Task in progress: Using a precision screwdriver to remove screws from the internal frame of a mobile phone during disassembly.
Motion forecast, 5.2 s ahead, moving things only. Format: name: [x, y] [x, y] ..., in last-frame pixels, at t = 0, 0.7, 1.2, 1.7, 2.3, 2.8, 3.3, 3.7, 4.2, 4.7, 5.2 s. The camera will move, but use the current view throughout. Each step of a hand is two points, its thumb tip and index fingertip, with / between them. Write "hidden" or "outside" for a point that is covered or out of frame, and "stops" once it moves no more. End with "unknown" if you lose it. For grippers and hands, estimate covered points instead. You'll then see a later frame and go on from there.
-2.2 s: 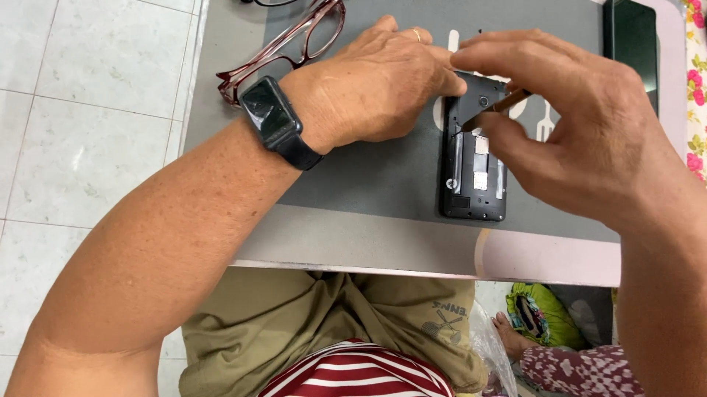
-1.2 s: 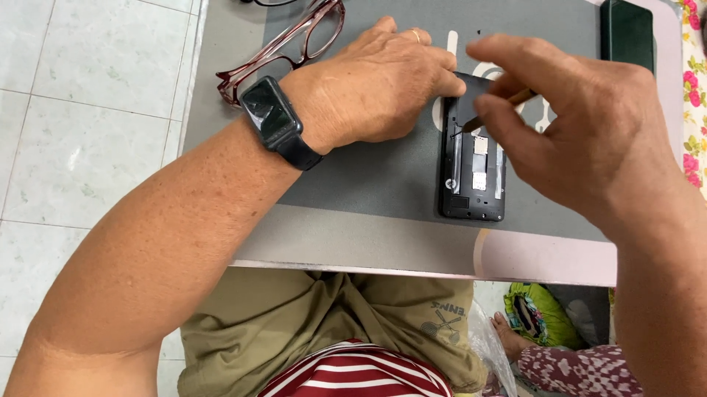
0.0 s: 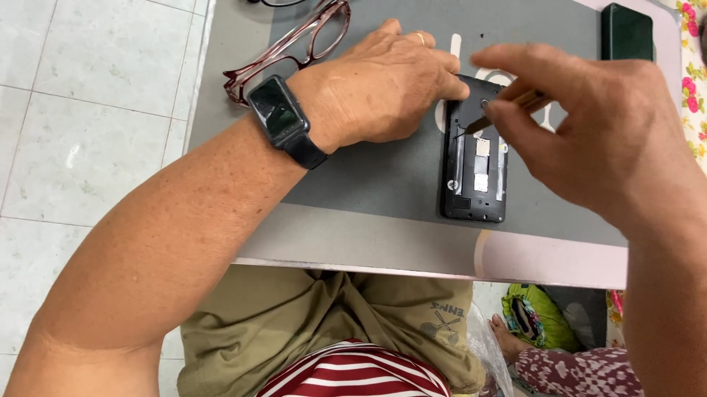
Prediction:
brass precision screwdriver: [505, 111] [504, 111] [510, 111] [508, 112] [507, 112] [507, 102] [593, 5] [595, 14] [565, 26] [558, 27] [554, 30]
left hand: [406, 91]/[445, 112] [408, 90]/[438, 118] [409, 95]/[438, 120] [405, 92]/[440, 120] [406, 95]/[439, 117] [409, 93]/[447, 107] [423, 33]/[461, 44] [425, 68]/[465, 65] [426, 94]/[456, 92] [429, 96]/[454, 95] [429, 100]/[456, 95]
right hand: [500, 104]/[482, 60] [527, 114]/[472, 67] [499, 108]/[489, 57] [499, 103]/[485, 57] [490, 97]/[492, 69] [494, 97]/[479, 38] [651, 19]/[652, 5] outside [574, 5]/outside [565, 6]/outside [562, 9]/outside

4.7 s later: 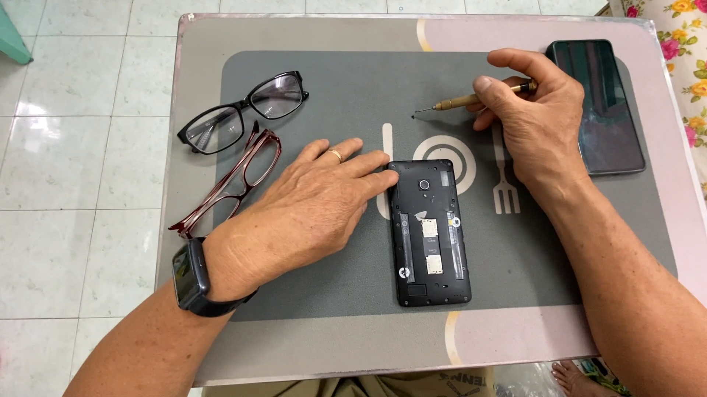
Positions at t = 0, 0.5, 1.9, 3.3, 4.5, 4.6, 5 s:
brass precision screwdriver: [479, 97] [476, 101] [504, 302] [496, 333] [449, 323] [451, 322] [457, 314]
tiny black screw: [412, 116] [413, 117] [427, 298] hidden hidden hidden hidden
left hand: [362, 193]/[389, 184] [363, 196]/[392, 184] [356, 180]/[369, 186] [360, 185]/[373, 191] stops
right hand: [477, 80]/[485, 59] [475, 83]/[481, 63] [507, 299]/[523, 269] [483, 319]/[491, 305] [440, 320]/[405, 288] [438, 314]/[417, 289] [431, 300]/[426, 282]

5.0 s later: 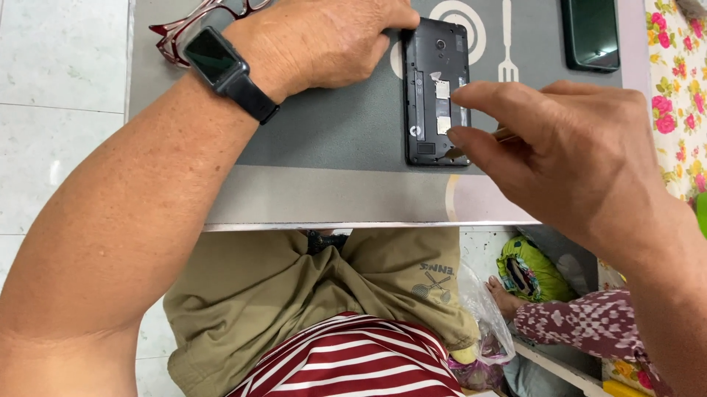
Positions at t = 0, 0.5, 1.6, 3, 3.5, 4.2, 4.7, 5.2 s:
brass precision screwdriver: [486, 140] [478, 143] [487, 144] [478, 153] [476, 146] [479, 151] stops
left hand: [377, 33]/[388, 40] [378, 35]/[402, 42] [373, 37]/[398, 49] [377, 35]/[403, 42] [376, 37]/[394, 49] [378, 33]/[403, 44] stops
right hand: [457, 133]/[461, 105] [475, 135]/[442, 105] [465, 118]/[467, 114] [465, 147]/[444, 120] [471, 134]/[448, 105] [476, 149]/[454, 124] [469, 144]/[449, 118] [473, 146]/[455, 117]

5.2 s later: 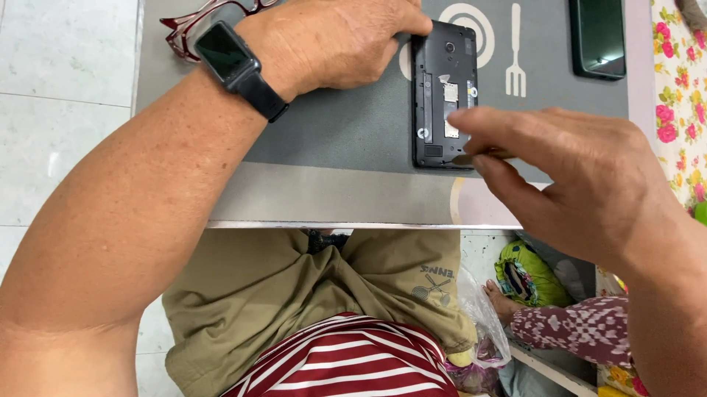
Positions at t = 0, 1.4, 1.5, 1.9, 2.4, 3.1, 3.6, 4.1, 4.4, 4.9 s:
brass precision screwdriver: [489, 156] [502, 149] [494, 153] [496, 154] [495, 150] [497, 145] [494, 157] stops
right hand: [480, 150]/[464, 120] [504, 135]/[482, 116] [505, 126]/[479, 124] [486, 144]/[479, 111] [476, 136]/[470, 104] [488, 153]/[478, 117] [490, 159]/[467, 128] [488, 159]/[467, 114] [478, 158]/[466, 109] [478, 164]/[466, 113]

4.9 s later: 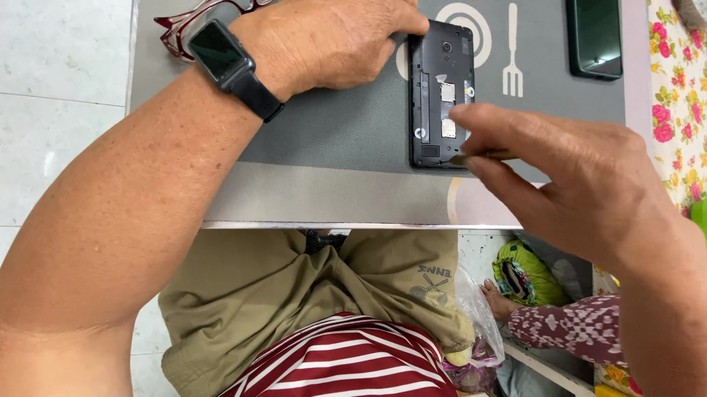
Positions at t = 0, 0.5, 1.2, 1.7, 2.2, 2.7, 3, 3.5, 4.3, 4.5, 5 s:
right hand: [475, 165]/[462, 114] [484, 167]/[445, 129] [476, 150]/[475, 119] [483, 130]/[470, 118] [476, 147]/[458, 126] [481, 146]/[458, 115] [482, 145]/[467, 108] [476, 150]/[464, 122] [484, 131]/[467, 117] [494, 136]/[465, 110] [492, 138]/[470, 112]

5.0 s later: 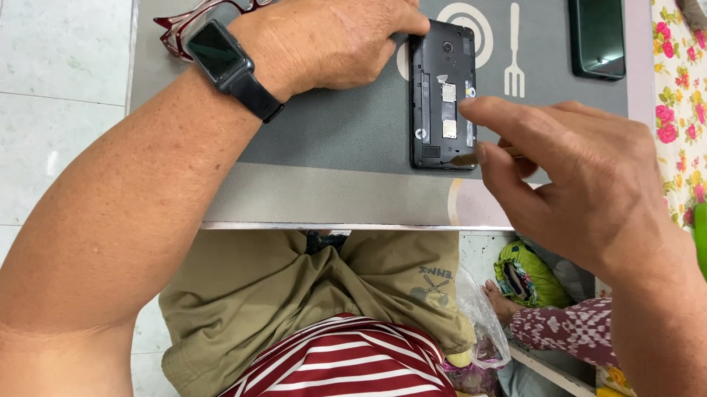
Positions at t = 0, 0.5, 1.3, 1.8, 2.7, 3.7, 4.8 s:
right hand: [492, 139]/[470, 113] [485, 142]/[468, 118] [473, 143]/[481, 132] [489, 150]/[462, 128] [484, 147]/[470, 130] [501, 154]/[450, 114] [474, 162]/[464, 124]

